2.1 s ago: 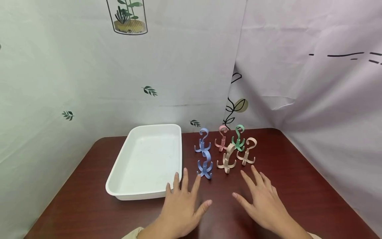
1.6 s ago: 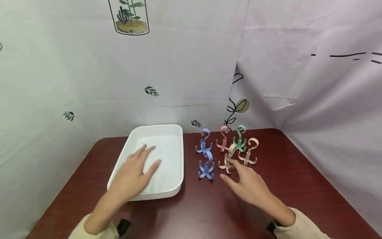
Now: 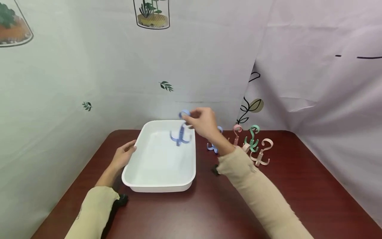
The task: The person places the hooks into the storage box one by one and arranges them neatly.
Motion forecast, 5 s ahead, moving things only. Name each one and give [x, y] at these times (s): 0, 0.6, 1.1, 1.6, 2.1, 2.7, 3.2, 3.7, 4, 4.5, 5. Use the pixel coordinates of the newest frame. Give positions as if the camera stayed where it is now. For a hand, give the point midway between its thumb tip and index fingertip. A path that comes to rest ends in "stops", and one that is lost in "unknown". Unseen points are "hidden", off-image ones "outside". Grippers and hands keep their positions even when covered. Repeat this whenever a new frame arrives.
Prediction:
blue plastic hook: [181, 130] [154, 130] [158, 134] stops
blue plastic hook: [215, 143] [215, 143] [215, 143] [215, 143] [215, 143] [214, 141] [200, 125] [181, 128] [177, 132] stops
right hand: [181, 117] [150, 121] [153, 124] [165, 121] [208, 120] [215, 130] [201, 111] [181, 114] [177, 120] [177, 122] [186, 115]

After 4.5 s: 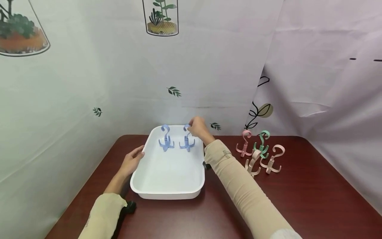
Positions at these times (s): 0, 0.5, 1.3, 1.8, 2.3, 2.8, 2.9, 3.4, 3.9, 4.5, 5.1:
beige plastic hook: [252, 163] [252, 163] [252, 163] [253, 165] [247, 159] [205, 145] [195, 146] [167, 153] [163, 153] stops
right hand: [185, 127] [194, 120] [255, 146] [253, 153] [245, 145] [203, 129] [192, 130] [162, 138] [158, 139] [156, 140] [188, 130]

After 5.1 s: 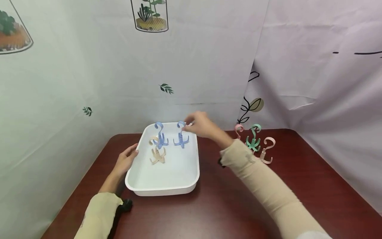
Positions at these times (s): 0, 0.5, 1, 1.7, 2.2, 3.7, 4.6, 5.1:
beige plastic hook: [264, 152] [264, 152] [267, 152] [214, 133] [186, 142] [185, 149] stops
pink plastic hook: [239, 135] [239, 135] [239, 135] [239, 135] [239, 135] [239, 135] [232, 139] [203, 142]
right hand: [181, 126] [254, 129] [266, 142] [210, 120] [180, 130] [215, 118] [228, 125] [198, 126]

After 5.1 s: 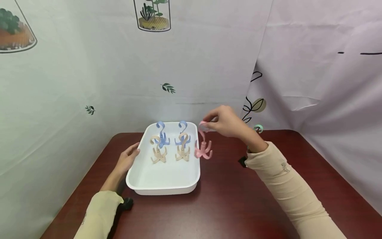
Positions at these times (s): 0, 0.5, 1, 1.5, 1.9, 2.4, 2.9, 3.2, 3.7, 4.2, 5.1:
pink plastic hook: [204, 142] [165, 161] [159, 164] [158, 165] stops
green plastic hook: [258, 130] [258, 130] [258, 130] [258, 130] [258, 130] [258, 130] [256, 140] [244, 136] [205, 143] [180, 161] [182, 161]
right hand: [199, 125] [158, 147] [151, 151] [149, 152] [154, 152] [228, 118] [256, 126] [244, 121] [198, 127] [177, 146] [176, 148]

